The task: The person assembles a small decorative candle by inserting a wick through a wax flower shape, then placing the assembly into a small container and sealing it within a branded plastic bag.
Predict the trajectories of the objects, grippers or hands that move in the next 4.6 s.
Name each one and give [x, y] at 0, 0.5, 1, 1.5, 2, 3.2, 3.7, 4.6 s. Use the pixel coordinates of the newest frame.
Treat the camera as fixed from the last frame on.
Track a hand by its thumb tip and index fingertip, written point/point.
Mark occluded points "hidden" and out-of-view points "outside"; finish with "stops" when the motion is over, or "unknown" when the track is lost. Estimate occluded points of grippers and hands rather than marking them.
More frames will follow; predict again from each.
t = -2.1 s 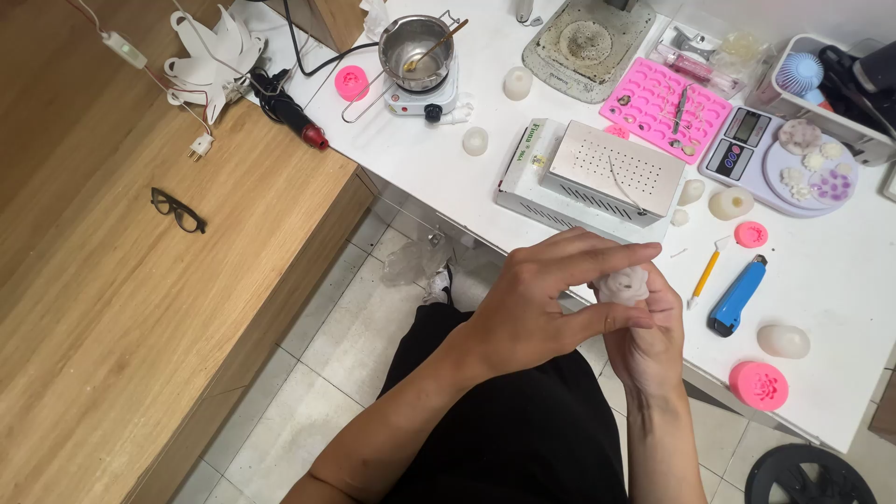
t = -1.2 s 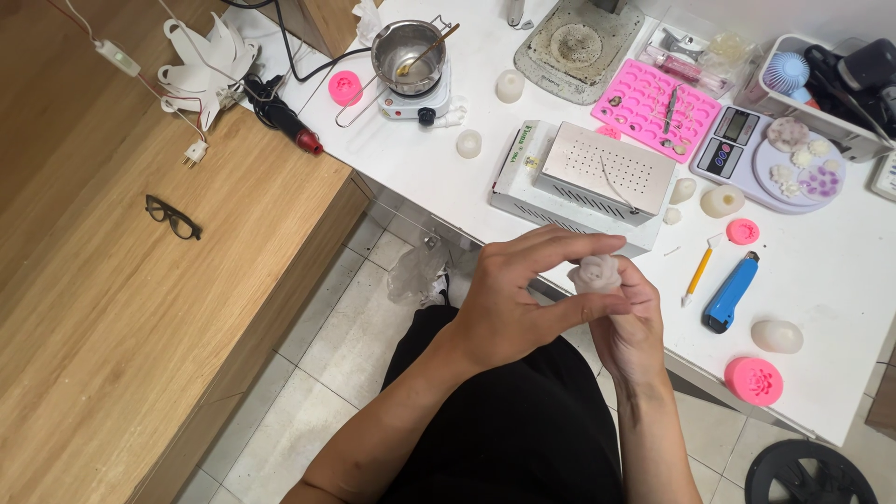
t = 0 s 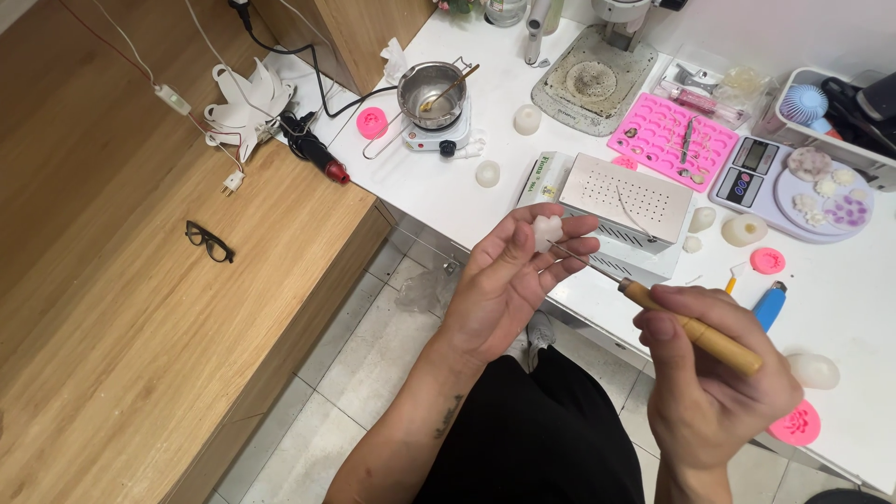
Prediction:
white wax flower: [546, 232] [615, 274] [628, 275] [629, 276] [627, 277] [580, 248] [534, 217] [427, 108]
wooden-handled awl: [669, 315] [654, 291] hidden hidden hidden [625, 293] [553, 285] [493, 157]
left hand: [519, 222]/[558, 211] [629, 299]/[637, 253] [634, 300]/[645, 256] [635, 301]/[649, 257] [635, 302]/[648, 260] [591, 270]/[593, 213] [518, 212]/[537, 195] [437, 118]/[434, 90]
right hand: [658, 306]/[671, 291] [672, 293]/[658, 278] [658, 296]/[648, 297] [658, 295]/[647, 293] [660, 294]/[646, 286] [634, 307]/[628, 278] [558, 300]/[544, 296] [489, 154]/[494, 142]

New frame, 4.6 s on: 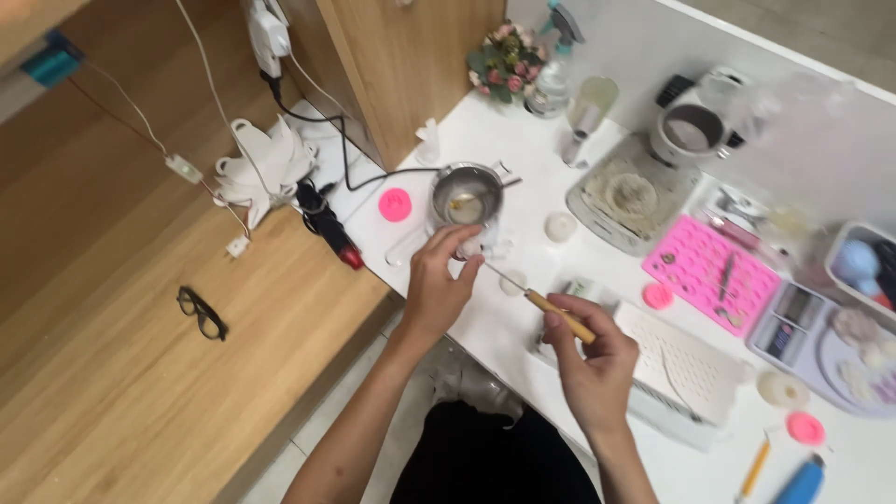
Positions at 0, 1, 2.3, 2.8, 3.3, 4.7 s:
white wax flower: [469, 248] hidden [447, 184] [441, 180] [440, 187] [463, 192]
wooden-handled awl: [547, 307] [465, 200] [491, 187] [871, 441] [734, 425] [734, 425]
candle wick with metal tab: [672, 384] [672, 384] [672, 384] [672, 384] [672, 384] [475, 199]
left hand: [479, 258]/[477, 228] [451, 191]/[455, 170] [452, 194]/[455, 172] [440, 187]/[444, 169] [432, 189]/[448, 179] [443, 188]/[469, 180]
right hand: [550, 316]/[552, 297] [465, 205]/[469, 195] [495, 198]/[506, 185] [862, 477]/[875, 480] [774, 486]/[799, 480] [466, 199]/[469, 183]

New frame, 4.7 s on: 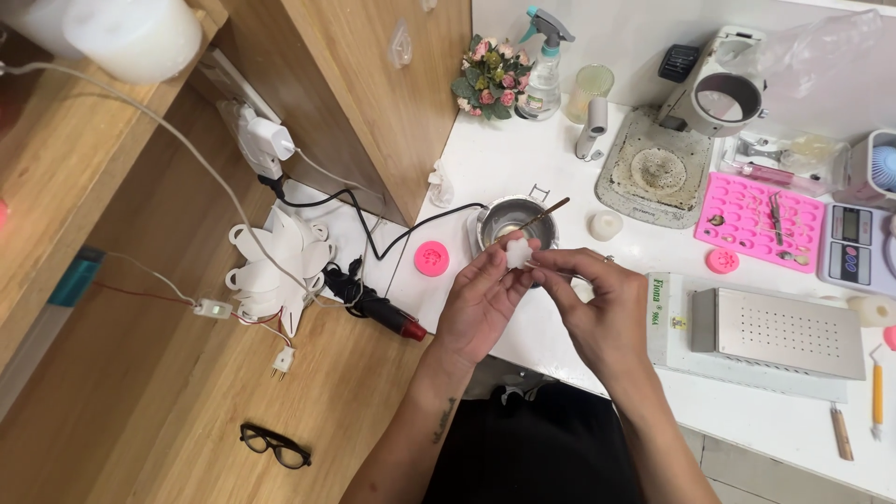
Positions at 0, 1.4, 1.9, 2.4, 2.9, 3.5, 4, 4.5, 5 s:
white wax flower: [518, 252] [531, 254] [542, 259] [529, 253] [519, 269] [555, 274] [546, 281] [541, 287] [531, 279]
candle wick with metal tab: [549, 267] [554, 267] [558, 266] [561, 268] [559, 267] [606, 290] [593, 298] [579, 307] [575, 294]
left hand: [495, 253]/[518, 235] [526, 268]/[530, 243] [543, 276]/[543, 245] [520, 262]/[525, 236] [545, 269]/[550, 256] [597, 280]/[592, 280] [583, 284]/[578, 283] [576, 292]/[571, 295] [568, 280]/[566, 286]
right hand: [540, 271]/[540, 252] [548, 268]/[553, 260] [554, 267]/[556, 273] [549, 272]/[553, 258] [571, 274]/[570, 271] [615, 298]/[611, 297] [596, 311]/[589, 317] [576, 317]/[571, 305] [573, 310]/[572, 294]

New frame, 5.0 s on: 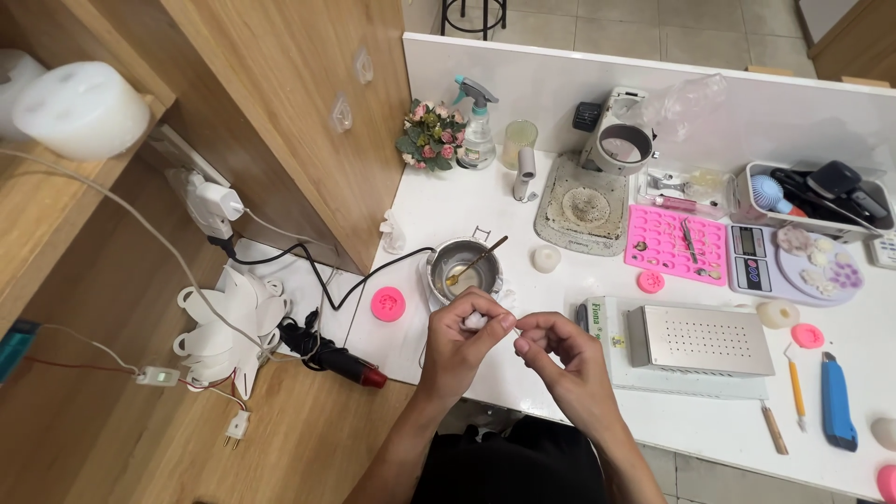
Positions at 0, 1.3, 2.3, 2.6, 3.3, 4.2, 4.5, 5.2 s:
white wax flower: [476, 321] [475, 326] hidden hidden [456, 300] [472, 285] [479, 280] [491, 291]
wooden-handled awl: [773, 426] [773, 426] [579, 367] [548, 359] [548, 318] [517, 314] [506, 312] [506, 314]
candle wick with metal tab: [517, 330] [568, 347] [545, 339] [512, 335] [505, 341] stops
left hand: [507, 318]/[507, 324] [509, 323]/[513, 321] [504, 318]/[509, 316] [470, 314]/[473, 306] [460, 311]/[458, 276] [472, 297]/[480, 272] [472, 288]/[490, 265] [471, 275]/[483, 264]
right hand: [518, 345]/[516, 331] [808, 401]/[825, 399] [553, 364]/[549, 342] [523, 361]/[526, 366] [542, 324]/[542, 312] [511, 319]/[510, 307] [507, 317]/[506, 308] [510, 299]/[508, 290]

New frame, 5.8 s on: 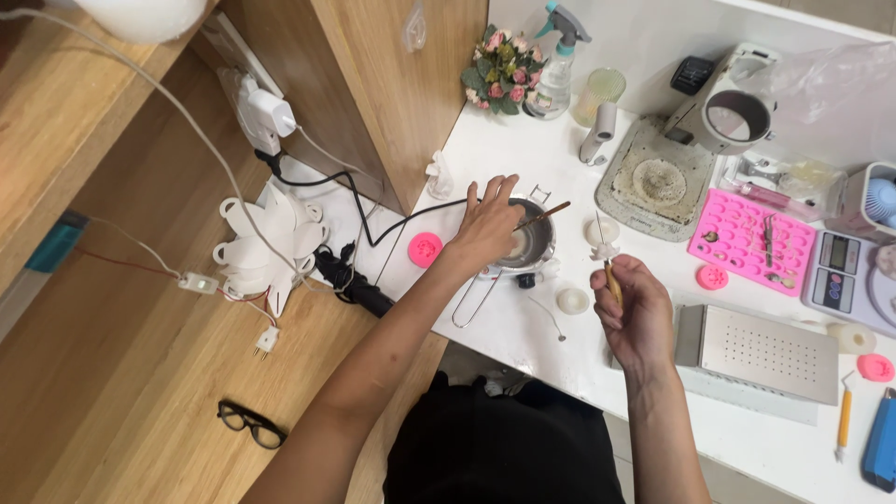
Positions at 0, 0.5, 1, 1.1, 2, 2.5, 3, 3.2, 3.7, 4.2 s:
white wax flower: [605, 251] [581, 242] [558, 247] [556, 249] [547, 266] [487, 235] [490, 263] [488, 261] [525, 259] [542, 263]
wooden-handled awl: [612, 280] [587, 265] [570, 281] [567, 284] [552, 310] [580, 327] [600, 339] [600, 339] hidden hidden
candle wick with metal tab: [547, 314] [547, 314] [547, 314] [547, 314] [547, 314] [547, 314] [558, 302] [563, 298] [574, 286] [571, 281]
left hand: [508, 242]/[513, 225] [577, 250]/[580, 230] [560, 256]/[559, 227] [558, 261]/[557, 232] [558, 277]/[546, 243] [479, 234]/[484, 227] [468, 252]/[489, 254] [464, 252]/[487, 246] [502, 253]/[523, 241] [523, 263]/[539, 245]
right hand: [621, 266]/[615, 262] [583, 268]/[589, 257] [575, 285]/[572, 275] [571, 289]/[568, 283] [547, 316]/[554, 310] [604, 343]/[608, 342] [538, 308]/[540, 295] [541, 310]/[541, 304] [568, 286]/[570, 285] [558, 278]/[562, 274]

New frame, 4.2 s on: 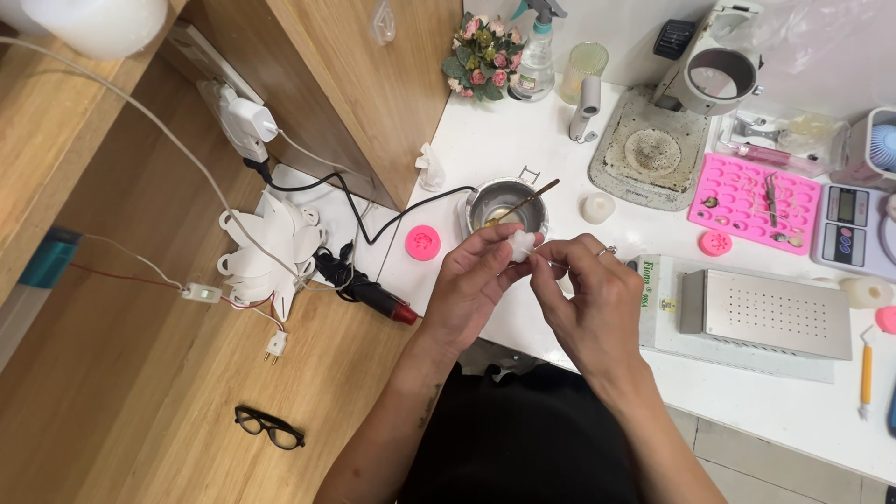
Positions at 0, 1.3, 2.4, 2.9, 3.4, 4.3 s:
white wax flower: [521, 245] [529, 243] [527, 256] [531, 256] [527, 264] [527, 265]
candle wick with metal tab: [549, 260] [540, 251] [548, 297] [559, 270] [551, 309] [540, 266]
left hand: [501, 247]/[516, 228] [525, 262]/[527, 235] [511, 264]/[528, 245] [520, 254]/[533, 237] [528, 282]/[542, 248] [528, 283]/[537, 246]
right hand: [536, 259]/[539, 254] [545, 254]/[540, 258] [549, 258]/[542, 276] [543, 261]/[550, 264] [547, 263]/[543, 278] [547, 274]/[547, 270]

